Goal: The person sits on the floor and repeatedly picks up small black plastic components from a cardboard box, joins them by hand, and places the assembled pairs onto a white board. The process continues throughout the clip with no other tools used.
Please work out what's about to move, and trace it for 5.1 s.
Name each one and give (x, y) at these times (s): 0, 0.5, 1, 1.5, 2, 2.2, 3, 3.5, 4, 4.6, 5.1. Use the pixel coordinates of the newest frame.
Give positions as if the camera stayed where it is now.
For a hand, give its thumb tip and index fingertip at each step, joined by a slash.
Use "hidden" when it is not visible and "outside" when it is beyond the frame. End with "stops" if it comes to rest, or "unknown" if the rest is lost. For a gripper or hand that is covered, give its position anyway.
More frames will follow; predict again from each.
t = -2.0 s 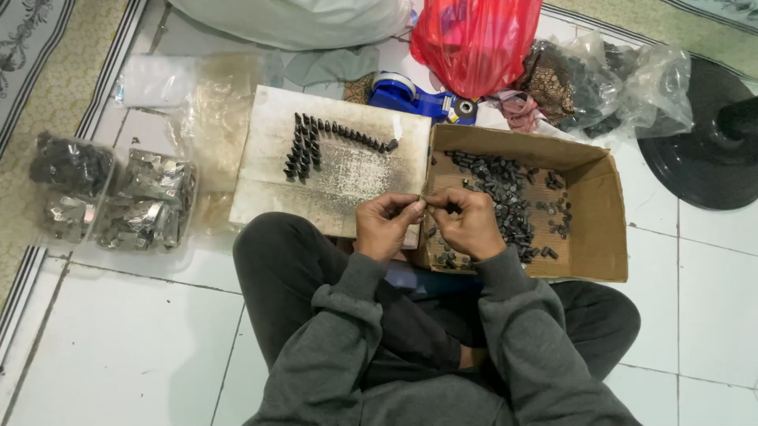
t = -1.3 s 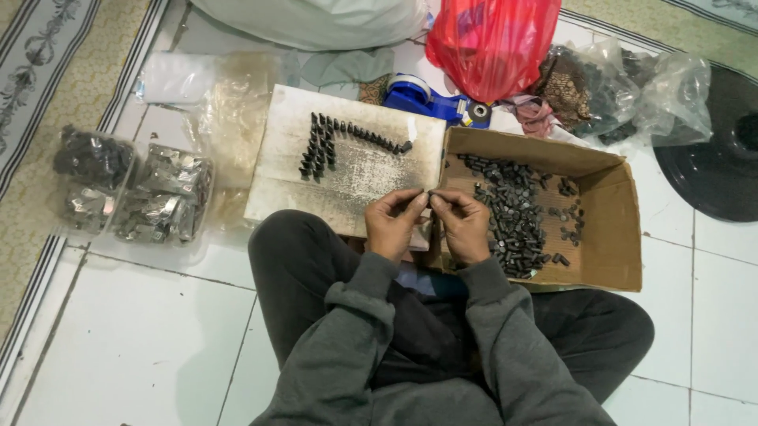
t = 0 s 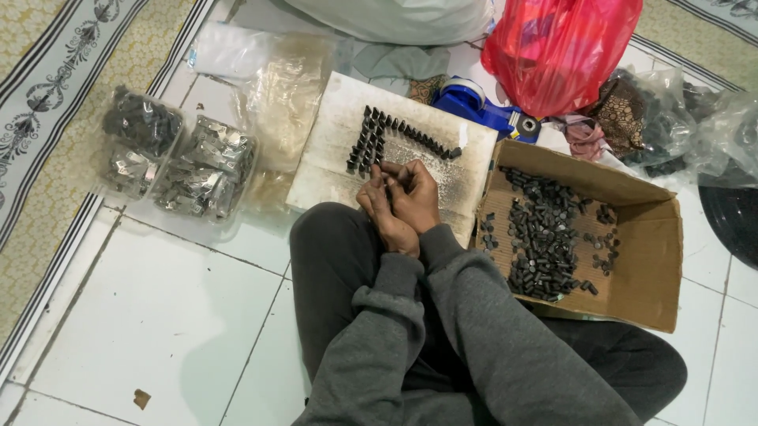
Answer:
small black plastic cap: hidden hidden hidden hidden hidden (516, 225) (511, 213) (504, 213) (520, 221) (576, 238) (573, 239)
small black plastic insert: hidden hidden hidden hidden hidden (519, 219) (488, 208) (490, 211) (501, 222) hidden hidden
left hand: (373, 192)/(379, 181) (384, 194)/(393, 189) (510, 236)/(514, 225) (484, 238)/(484, 215) (479, 237)/(483, 220) (521, 221)/(516, 216) (484, 214)/(478, 202) (491, 222)/(479, 207) (504, 228)/(491, 214) (495, 231)/(495, 231) (506, 222)/(503, 221)
right hand: (390, 179)/(400, 178) (469, 187)/(484, 184) (495, 246)/(493, 240) (487, 238)/(487, 227) (487, 243)/(487, 230) (498, 234)/(502, 226) (506, 214)/(511, 207) (500, 212)/(507, 206) (514, 221)/(522, 216) (564, 240)/(568, 235) (560, 241)/(564, 237)

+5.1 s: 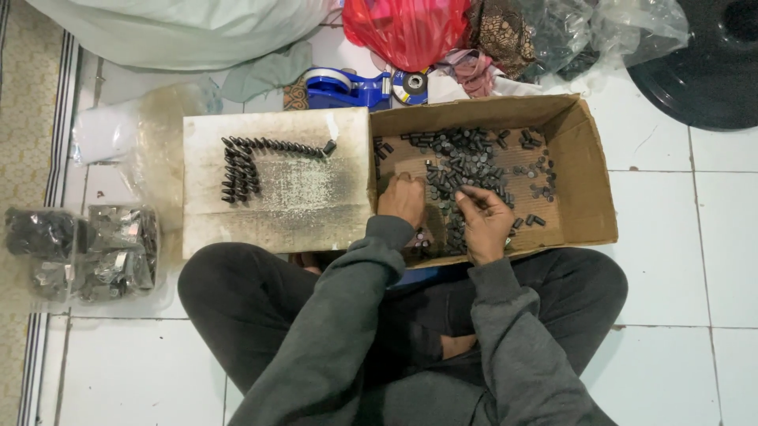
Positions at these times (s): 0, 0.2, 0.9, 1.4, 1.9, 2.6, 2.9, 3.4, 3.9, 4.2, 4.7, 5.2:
small black plastic cap: (459, 191) (453, 190) (355, 197) (353, 206) (353, 197) (268, 196) (265, 194) stops
small black plastic insert: hidden (423, 190) (328, 209) (323, 217) (329, 206) hidden hidden hidden hidden hidden hidden hidden
left hand: (416, 191)/(415, 189) (422, 197)/(416, 187) (329, 217)/(320, 205) (323, 218)/(317, 208) (318, 213)/(314, 202) (223, 230)/(243, 219) (219, 227)/(236, 215) (222, 224)/(236, 211) (302, 225)/(301, 219) (409, 214)/(407, 208) (419, 219)/(418, 225) (435, 197)/(428, 167)
right hand: (459, 194)/(464, 188) (451, 193)/(458, 186) (348, 202)/(349, 196) (346, 214)/(339, 208) (346, 209)/(344, 197) (267, 212)/(264, 200) (267, 212)/(278, 215) (255, 219)/(265, 224) (332, 211)/(341, 204) (453, 181)/(453, 175) (449, 202)/(444, 197) (460, 169)/(460, 163)

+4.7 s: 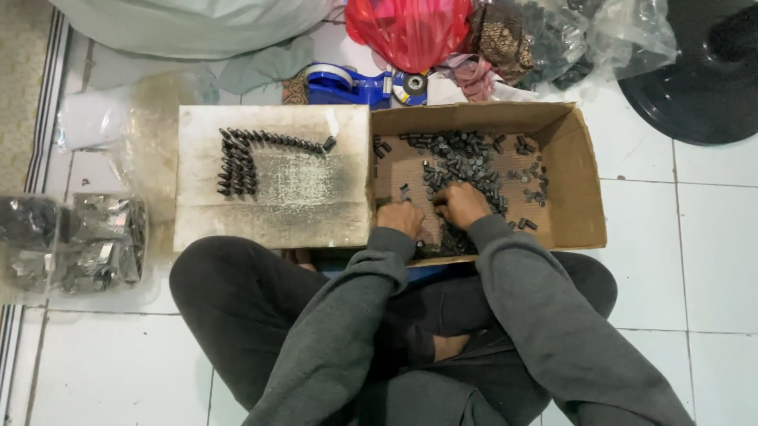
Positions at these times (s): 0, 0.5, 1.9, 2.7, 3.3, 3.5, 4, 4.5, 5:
small black plastic cap: hidden (450, 174) (443, 182) (401, 196) (357, 199) (356, 198) (358, 205) stops
small black plastic insert: hidden hidden hidden (365, 199) (344, 202) (341, 203) (346, 209) stops
left hand: (409, 223)/(408, 229) (428, 201)/(421, 171) (401, 229)/(396, 233) (366, 207)/(358, 185) (340, 204)/(332, 195) (342, 209)/(332, 200) (345, 210)/(336, 204) stops
right hand: (439, 207)/(435, 201) (452, 174)/(452, 168) (446, 186)/(448, 178) (399, 199)/(404, 188) (356, 205)/(361, 193) (354, 204)/(361, 195) (357, 213)/(357, 207) stops

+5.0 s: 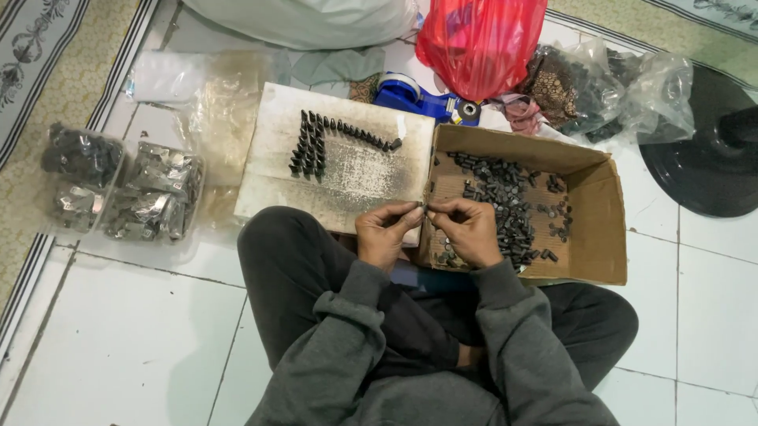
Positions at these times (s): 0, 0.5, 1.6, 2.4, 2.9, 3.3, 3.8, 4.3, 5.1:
small black plastic cap: (428, 208) (429, 209) (353, 178) (331, 140) stops
left hand: (423, 208)/(413, 200) (422, 210)/(415, 202) (375, 211)/(356, 200) (363, 177)/(338, 155) (364, 180)/(341, 157) (416, 198)/(412, 195) (458, 221)/(455, 206) (464, 199)/(464, 185) (463, 223)/(456, 207)
right hand: (430, 212)/(432, 204) (437, 211)/(433, 203) (366, 193)/(364, 180) (347, 167)/(354, 162) (350, 174)/(357, 167) (454, 182)/(463, 170) (485, 220)/(483, 214) (470, 208)/(468, 202) (480, 223)/(479, 218)

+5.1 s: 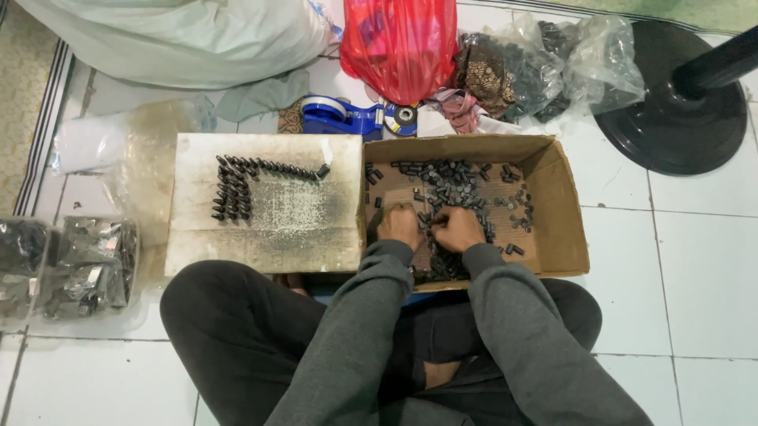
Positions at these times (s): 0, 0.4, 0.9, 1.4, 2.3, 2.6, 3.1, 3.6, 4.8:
small black plastic cap: hidden hidden hidden (433, 199) (398, 209) (349, 227) (339, 235) (344, 238) (351, 242)
small black plastic insert: hidden hidden hidden (402, 221) (368, 216) (340, 227) (340, 232) (344, 236) (347, 241)
left hand: (418, 231)/(408, 217) (420, 213)/(418, 215) (420, 196)/(415, 184) (400, 223)/(398, 217) (368, 222)/(364, 212) (338, 232)/(334, 223) (338, 239)/(332, 229) (343, 244)/(337, 235) (348, 246)/(342, 236)
right hand: (434, 229)/(435, 222) (430, 201)/(423, 194) (443, 202)/(445, 189) (439, 201)/(436, 194) (402, 214)/(405, 202) (359, 232)/(361, 221) (348, 235)/(348, 225) (356, 235)/(354, 232) (363, 242)/(366, 233)

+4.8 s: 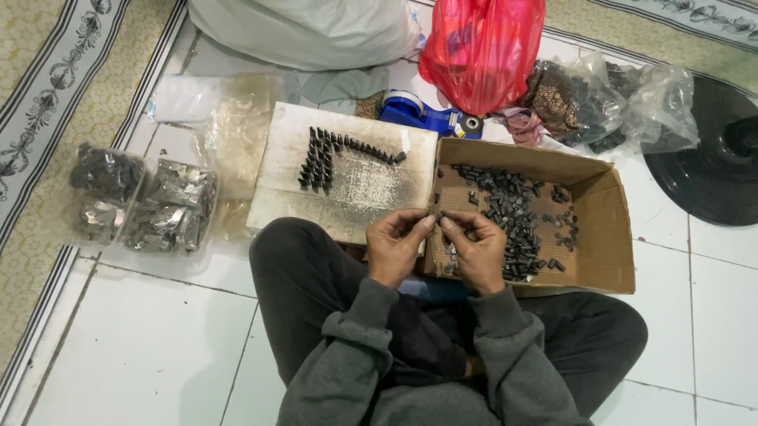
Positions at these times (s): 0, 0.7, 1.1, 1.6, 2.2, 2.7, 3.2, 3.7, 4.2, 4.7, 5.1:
small black plastic cap: (438, 215) (425, 212) (378, 191) (340, 157) (346, 157) (339, 156) stops
small black plastic cap: hidden hidden hidden hidden hidden hidden hidden hidden (466, 197) (470, 210) (438, 216)
small black plastic insert: hidden hidden hidden hidden hidden hidden hidden hidden (451, 183) (452, 209) (430, 212)
left hand: (434, 219)/(426, 211) (421, 217)/(416, 210) (368, 210)/(370, 196) (365, 188)/(354, 180) (365, 184)/(350, 173) (410, 201)/(404, 194) (470, 190)/(462, 179) (468, 173)/(451, 173) (451, 182)/(449, 183) (450, 214)/(446, 208) (430, 222)/(423, 212)
right hand: (444, 219)/(447, 212) (426, 217)/(428, 208) (383, 198)/(384, 189) (361, 182)/(367, 181) (366, 185)/(373, 182) (419, 215)/(423, 206) (479, 193)/(477, 188) (466, 192)/(470, 190) (465, 196)/(469, 194) (471, 212)/(474, 209) (443, 220)/(445, 215)

